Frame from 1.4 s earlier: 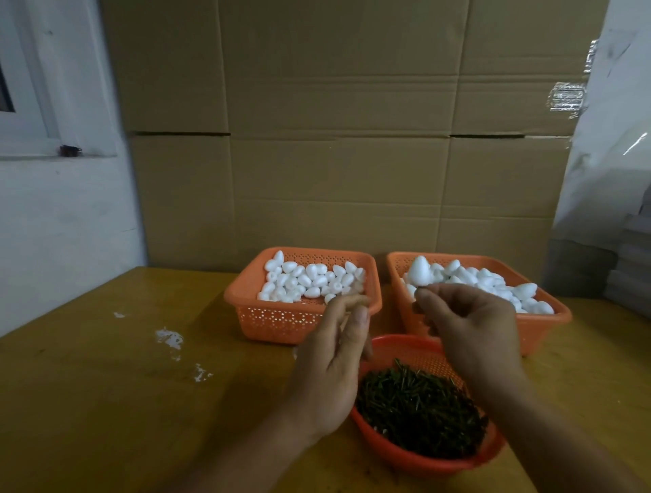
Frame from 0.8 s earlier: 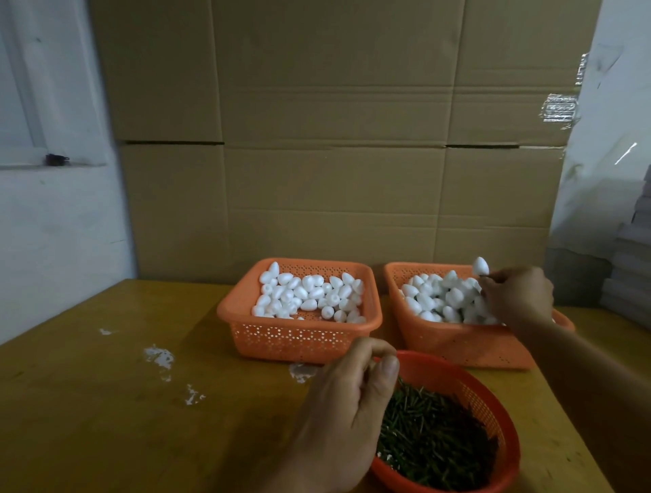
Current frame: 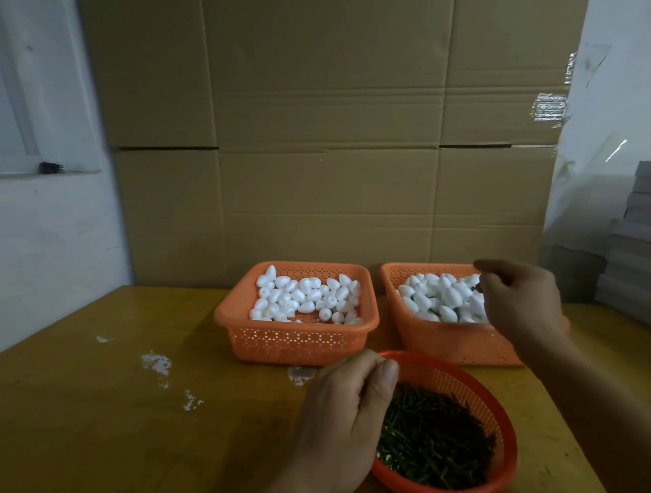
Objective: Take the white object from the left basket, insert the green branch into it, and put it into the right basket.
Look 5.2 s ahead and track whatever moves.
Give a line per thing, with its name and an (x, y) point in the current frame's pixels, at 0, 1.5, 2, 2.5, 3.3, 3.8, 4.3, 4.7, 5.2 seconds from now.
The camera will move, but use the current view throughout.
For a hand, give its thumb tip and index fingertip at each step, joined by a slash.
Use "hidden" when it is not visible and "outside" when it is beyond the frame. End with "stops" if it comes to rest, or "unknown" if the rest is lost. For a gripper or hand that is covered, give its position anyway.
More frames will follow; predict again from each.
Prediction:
white foam bud: hidden hidden hidden (347, 281) (395, 368) (401, 365) (374, 331) (368, 336) (366, 336)
right hand: (491, 277)/(474, 261) (393, 381)/(379, 358) (392, 384)/(381, 360) (393, 384)/(384, 366) (381, 442)/(375, 402) (389, 422)/(386, 391) (394, 379)/(398, 386) (404, 370)/(404, 372) (402, 360)/(398, 355)

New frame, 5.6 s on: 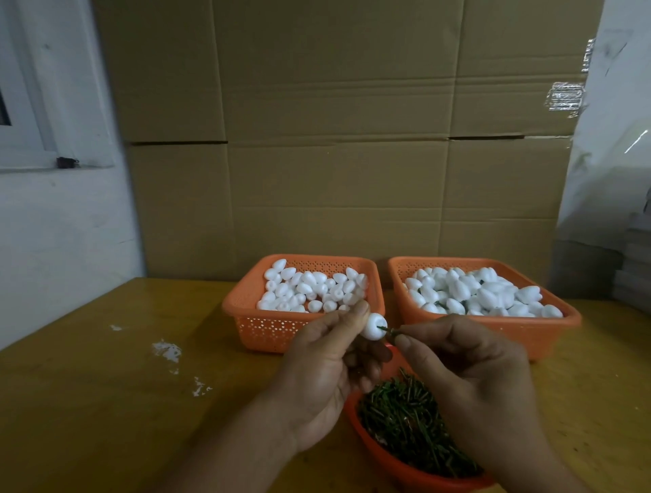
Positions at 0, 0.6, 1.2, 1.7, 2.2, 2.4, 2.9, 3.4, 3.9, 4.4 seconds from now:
white foam bud: (373, 326) (383, 327) (386, 318) (386, 318) (388, 315) (395, 310) (465, 264) (477, 269) (479, 271) (481, 272)
short green stem: (388, 329) (396, 341) hidden hidden hidden hidden (475, 274) hidden hidden hidden
left hand: (372, 305)/(387, 328) (399, 324)/(394, 327) (400, 329)/(402, 335) (403, 320)/(405, 347) (401, 325)/(417, 335) (407, 322)/(424, 315) (412, 349)/(422, 343) (415, 357)/(423, 358) (408, 351)/(415, 348) (301, 267)/(314, 263)
right hand: (403, 346)/(397, 342) (398, 352)/(396, 352) (389, 347)/(383, 352) (393, 353)/(382, 352) (395, 347)/(381, 344) (397, 337)/(388, 342) (479, 280)/(471, 299) (484, 276)/(495, 287) (494, 278)/(472, 262) (422, 351)/(405, 333)

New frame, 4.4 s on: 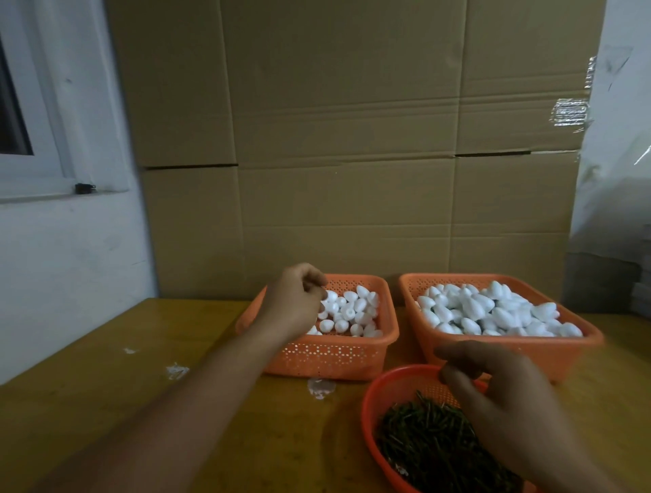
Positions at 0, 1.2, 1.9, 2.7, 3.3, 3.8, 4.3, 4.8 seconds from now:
white foam bud: hidden hidden (380, 316) (406, 373) (410, 372) (384, 358) (386, 362) (389, 367)
short green stem: hidden hidden hidden hidden hidden (421, 366) (403, 370) (402, 375)
left hand: (314, 288)/(327, 284) (329, 311)/(318, 307) (384, 318)/(390, 294) (411, 376)/(418, 347) (428, 385)/(423, 361) (380, 351)/(398, 342) (385, 343)/(395, 363) (392, 352)/(397, 366)
right hand: (440, 375)/(423, 358) (426, 392)/(415, 373) (427, 396)/(419, 376) (414, 449)/(409, 432) (420, 429)/(423, 424) (421, 386)/(426, 377) (415, 387)/(404, 385) (406, 392)/(409, 389)

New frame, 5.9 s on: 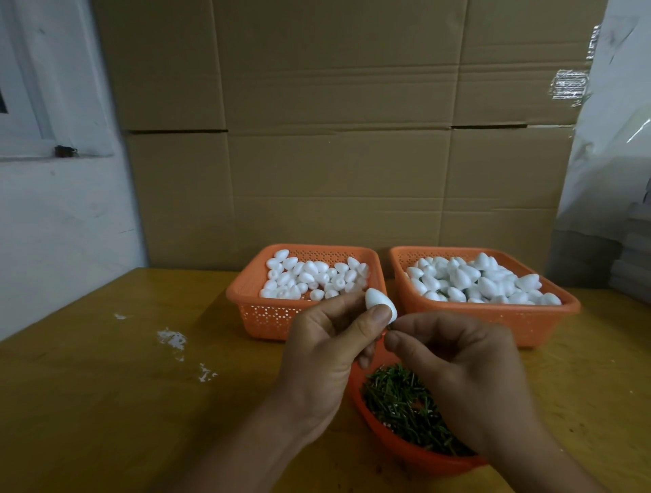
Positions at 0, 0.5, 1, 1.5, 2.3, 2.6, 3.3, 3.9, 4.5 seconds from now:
white foam bud: (380, 305) (380, 307) (389, 302) (483, 252) (483, 260) hidden hidden hidden hidden
short green stem: (391, 326) (438, 296) (469, 276) (491, 262) hidden hidden hidden hidden hidden
left hand: (388, 314)/(396, 310) (390, 311)/(399, 312) (401, 320)/(409, 295) (416, 353)/(411, 334) (417, 358)/(416, 345) (413, 357)/(415, 345) (302, 262)/(305, 262) (301, 291)/(297, 280) (306, 272)/(313, 267)
right hand: (388, 343)/(385, 345) (380, 340)/(379, 336) (392, 329)/(386, 335) (490, 265)/(482, 262) (503, 266)/(496, 280) (483, 262)/(475, 254) (414, 377)/(398, 361) (410, 380)/(390, 357) (407, 385)/(385, 356)

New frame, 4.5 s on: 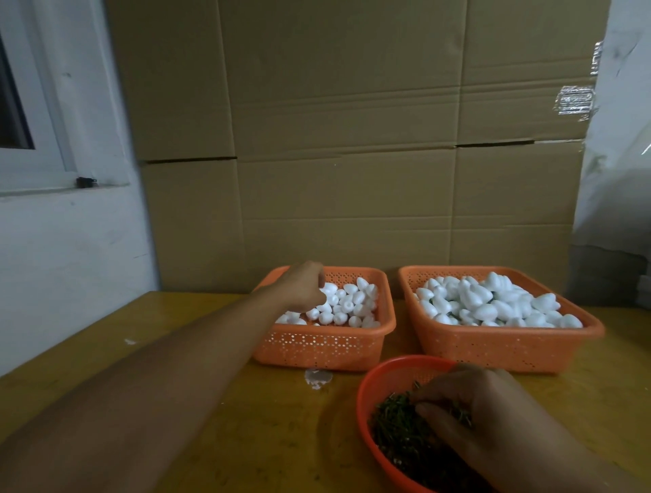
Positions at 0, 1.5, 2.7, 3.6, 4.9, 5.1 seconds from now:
white foam bud: hidden (384, 356) (377, 361) (385, 377) (375, 359) (376, 359)
short green stem: hidden hidden (412, 357) (396, 377) (393, 373) hidden
left hand: (313, 295)/(319, 290) (392, 370)/(396, 343) (371, 348)/(392, 364) (375, 348)/(398, 379) (387, 364)/(398, 364) (390, 364)/(398, 370)
right hand: (416, 418)/(392, 387) (426, 436)/(410, 436) (414, 382)/(414, 358) (403, 393)/(398, 378) (392, 385)/(386, 381) (389, 386)/(383, 380)

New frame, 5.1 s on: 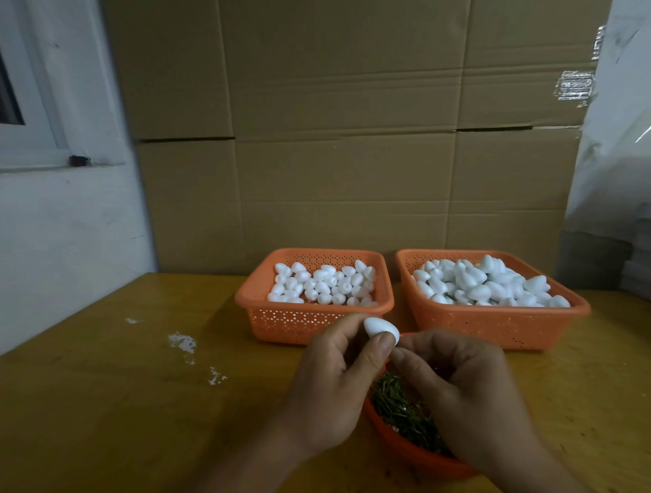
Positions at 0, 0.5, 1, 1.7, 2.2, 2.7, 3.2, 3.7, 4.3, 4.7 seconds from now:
white foam bud: (381, 330) (377, 330) (429, 276) (487, 260) stops
left hand: (393, 336)/(399, 343) (394, 335)/(394, 354) (402, 348)/(410, 344) (402, 355)/(404, 374) (401, 357)/(402, 381) (363, 321)/(377, 319) (300, 287)/(297, 286) (309, 300)/(297, 288) (303, 294)/(304, 290) (329, 275)/(338, 265)
right hand: (390, 357)/(385, 351) (392, 360)/(379, 359) (433, 291)/(433, 294) (457, 274)/(456, 294) (465, 276)/(463, 298) (415, 374)/(396, 352) (407, 393)/(385, 371) (411, 392)/(388, 357) (415, 394)/(389, 364) (410, 396)/(390, 368)

